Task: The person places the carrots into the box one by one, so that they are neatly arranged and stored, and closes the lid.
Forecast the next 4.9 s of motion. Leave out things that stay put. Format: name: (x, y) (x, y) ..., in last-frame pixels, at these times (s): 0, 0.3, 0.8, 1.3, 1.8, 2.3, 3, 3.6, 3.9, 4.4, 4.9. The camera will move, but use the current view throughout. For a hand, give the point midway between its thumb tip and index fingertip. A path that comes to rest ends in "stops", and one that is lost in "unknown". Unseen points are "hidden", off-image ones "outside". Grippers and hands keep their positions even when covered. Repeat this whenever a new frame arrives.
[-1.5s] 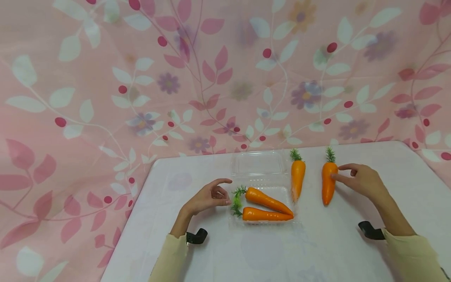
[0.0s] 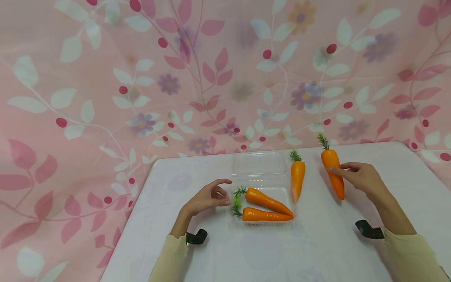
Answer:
orange toy carrot: (333, 172) (324, 169) (307, 170) (295, 171) (284, 175) (275, 177) (271, 182) (267, 186) (266, 188) (264, 192) (266, 193)
right hand: (337, 170) (327, 167) (308, 169) (296, 170) (284, 175) (274, 178) (267, 183) (264, 188) stops

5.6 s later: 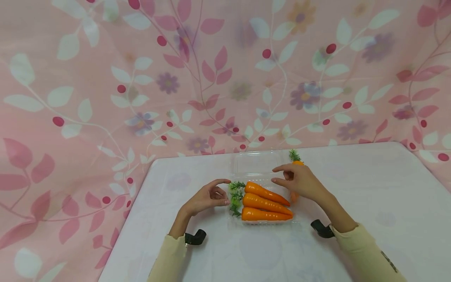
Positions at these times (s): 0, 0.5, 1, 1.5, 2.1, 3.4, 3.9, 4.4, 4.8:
yellow-orange toy carrot: (297, 168) (297, 168) (297, 168) (297, 179) (296, 179) (308, 178) (313, 176) (316, 170) (313, 167)
right hand: (272, 179) (284, 172) (295, 170) (300, 174) (298, 179) (308, 181) (314, 177) (318, 169) (314, 167)

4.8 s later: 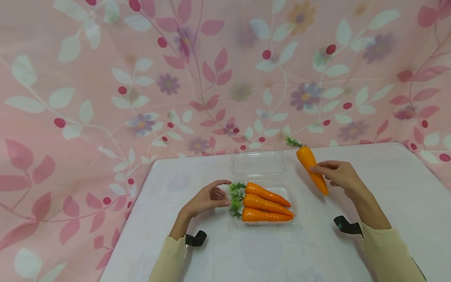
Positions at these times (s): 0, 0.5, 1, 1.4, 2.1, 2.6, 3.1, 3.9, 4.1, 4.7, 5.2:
yellow-orange toy carrot: (312, 168) (305, 168) (292, 172) (283, 178) (273, 186) (268, 194) (267, 200) (266, 206) stops
right hand: (314, 168) (307, 168) (295, 173) (285, 178) (274, 188) (268, 196) (266, 203) (264, 209) stops

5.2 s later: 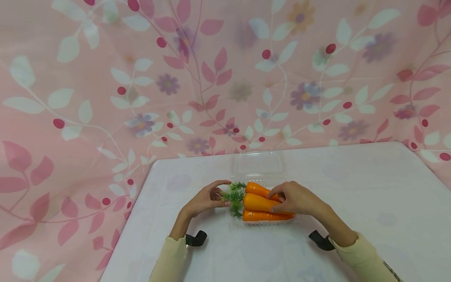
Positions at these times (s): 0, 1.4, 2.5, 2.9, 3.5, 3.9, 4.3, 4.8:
yellow-orange toy carrot: (266, 205) (267, 205) (266, 201) (267, 194) stops
right hand: (268, 207) (275, 203) (273, 205) (274, 201) (273, 198) (273, 199) (277, 192) (281, 176)

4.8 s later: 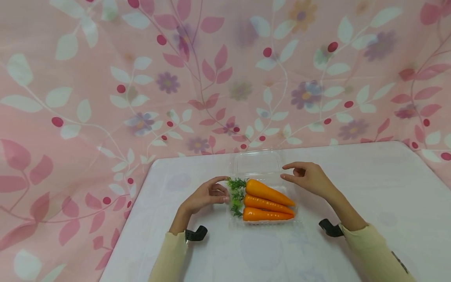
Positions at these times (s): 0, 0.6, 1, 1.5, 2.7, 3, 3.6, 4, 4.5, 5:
clear plastic box lid: (258, 162) (258, 162) (258, 162) (258, 162) (256, 153) (257, 161) (260, 180) (261, 187) (261, 195) (261, 196)
left hand: (227, 190) (225, 171) (227, 167) (230, 164) (224, 165) (222, 175) (223, 186) (225, 189) (225, 194) (224, 195)
right hand: (282, 176) (284, 158) (286, 155) (286, 159) (289, 160) (292, 170) (294, 182) (296, 186) (296, 190) (295, 190)

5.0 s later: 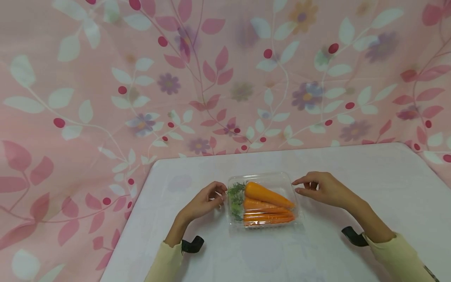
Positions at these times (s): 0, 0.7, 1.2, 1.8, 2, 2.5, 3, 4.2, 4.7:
left hand: (224, 196) (226, 202) (226, 202) (226, 212) (228, 219) (228, 223) stops
right hand: (296, 191) (295, 195) (295, 198) (299, 206) (302, 215) (302, 219) (300, 220) (300, 226) (299, 225)

